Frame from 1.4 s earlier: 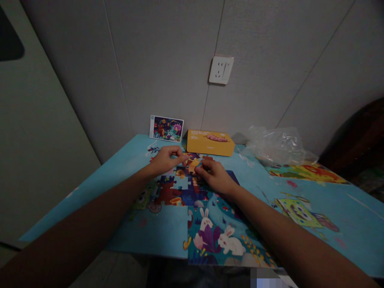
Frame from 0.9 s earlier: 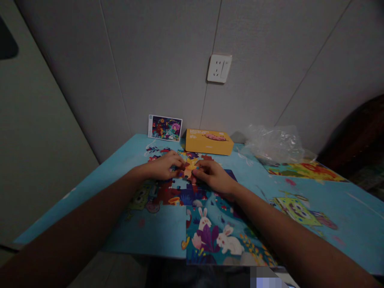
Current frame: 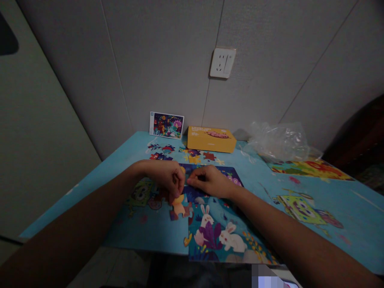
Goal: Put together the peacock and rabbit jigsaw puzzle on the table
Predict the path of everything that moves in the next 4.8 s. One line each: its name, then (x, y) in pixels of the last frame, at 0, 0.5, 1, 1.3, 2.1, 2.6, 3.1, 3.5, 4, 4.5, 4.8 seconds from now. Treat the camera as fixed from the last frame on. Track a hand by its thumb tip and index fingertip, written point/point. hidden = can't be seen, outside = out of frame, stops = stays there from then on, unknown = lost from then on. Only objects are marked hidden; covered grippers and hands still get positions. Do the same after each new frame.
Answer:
orange fox puzzle piece: (179, 208) (176, 213) (178, 215) (178, 214) (178, 216) (178, 216) (178, 218) (179, 216) (179, 215) stops
left hand: (180, 200)/(178, 197) (178, 204)/(176, 201) (182, 210)/(177, 202) (182, 209)/(180, 203) (174, 219)/(175, 200) (166, 222)/(176, 201) (168, 216)/(182, 208) (169, 216)/(181, 206) (169, 214)/(180, 204) (177, 191)/(179, 181) (175, 195)/(173, 183)
right hand: (187, 182)/(195, 189) (188, 182)/(192, 188) (190, 182)/(191, 188) (190, 182)/(192, 188) (189, 182)/(193, 188) (190, 181)/(195, 188) (190, 181)/(196, 188) (190, 181)/(194, 188) (190, 181)/(192, 188) (188, 188)/(195, 191) (190, 205)/(198, 198)

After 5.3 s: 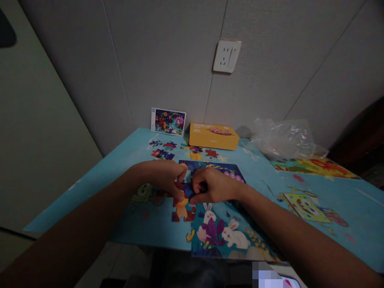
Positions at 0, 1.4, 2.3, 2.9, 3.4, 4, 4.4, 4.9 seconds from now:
red and teal puzzle piece: (170, 145) (170, 145) (170, 145) (177, 142) (193, 164) (192, 160) (181, 146) (174, 149)
left hand: (181, 201)/(179, 182) (182, 163)/(182, 165) (172, 150)/(166, 148) (173, 145)/(175, 141) (188, 164)/(196, 160) (191, 160)/(188, 162) (179, 146)/(178, 145) (178, 152)/(175, 146)
right hand: (191, 204)/(201, 196) (192, 186)/(192, 188) (197, 173)/(197, 177) (197, 171)/(196, 174) (196, 168)/(202, 174) (197, 165)/(203, 170) (199, 163)/(201, 168) (199, 165)/(199, 170)

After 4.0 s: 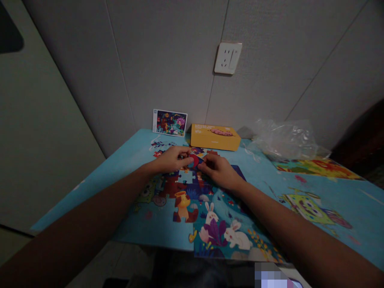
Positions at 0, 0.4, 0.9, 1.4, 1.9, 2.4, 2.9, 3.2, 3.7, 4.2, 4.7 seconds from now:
red and teal puzzle piece: (194, 161) (183, 147) (176, 150) (175, 151) (175, 151) (175, 151) (175, 151) hidden hidden hidden hidden
purple-blue patterned puzzle piece: (158, 144) hidden hidden hidden (158, 145) (168, 145) (169, 147) (173, 162) stops
left hand: (193, 161)/(190, 163) (180, 147)/(179, 146) (180, 153)/(176, 147) (173, 154)/(166, 144) (171, 158)/(164, 153) (167, 141)/(168, 138) (169, 139)/(171, 139) (178, 153)/(181, 155) (172, 155)/(175, 156) (170, 155)/(164, 154) (179, 157)/(166, 157)
right hand: (199, 166)/(205, 170) (200, 164)/(202, 169) (200, 166)/(200, 170) (200, 168)/(200, 171) (200, 169)/(200, 172) (200, 169)/(200, 173) (200, 169)/(200, 174) (200, 169)/(200, 174) (198, 175)/(197, 164) stops

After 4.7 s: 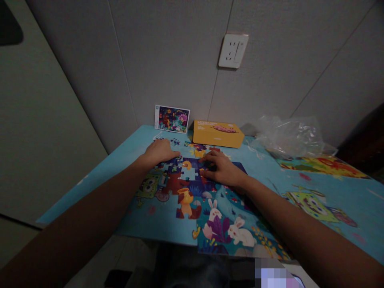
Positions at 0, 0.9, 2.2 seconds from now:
left hand: (181, 154)/(168, 153) (176, 151)/(171, 146) (180, 150)/(182, 152)

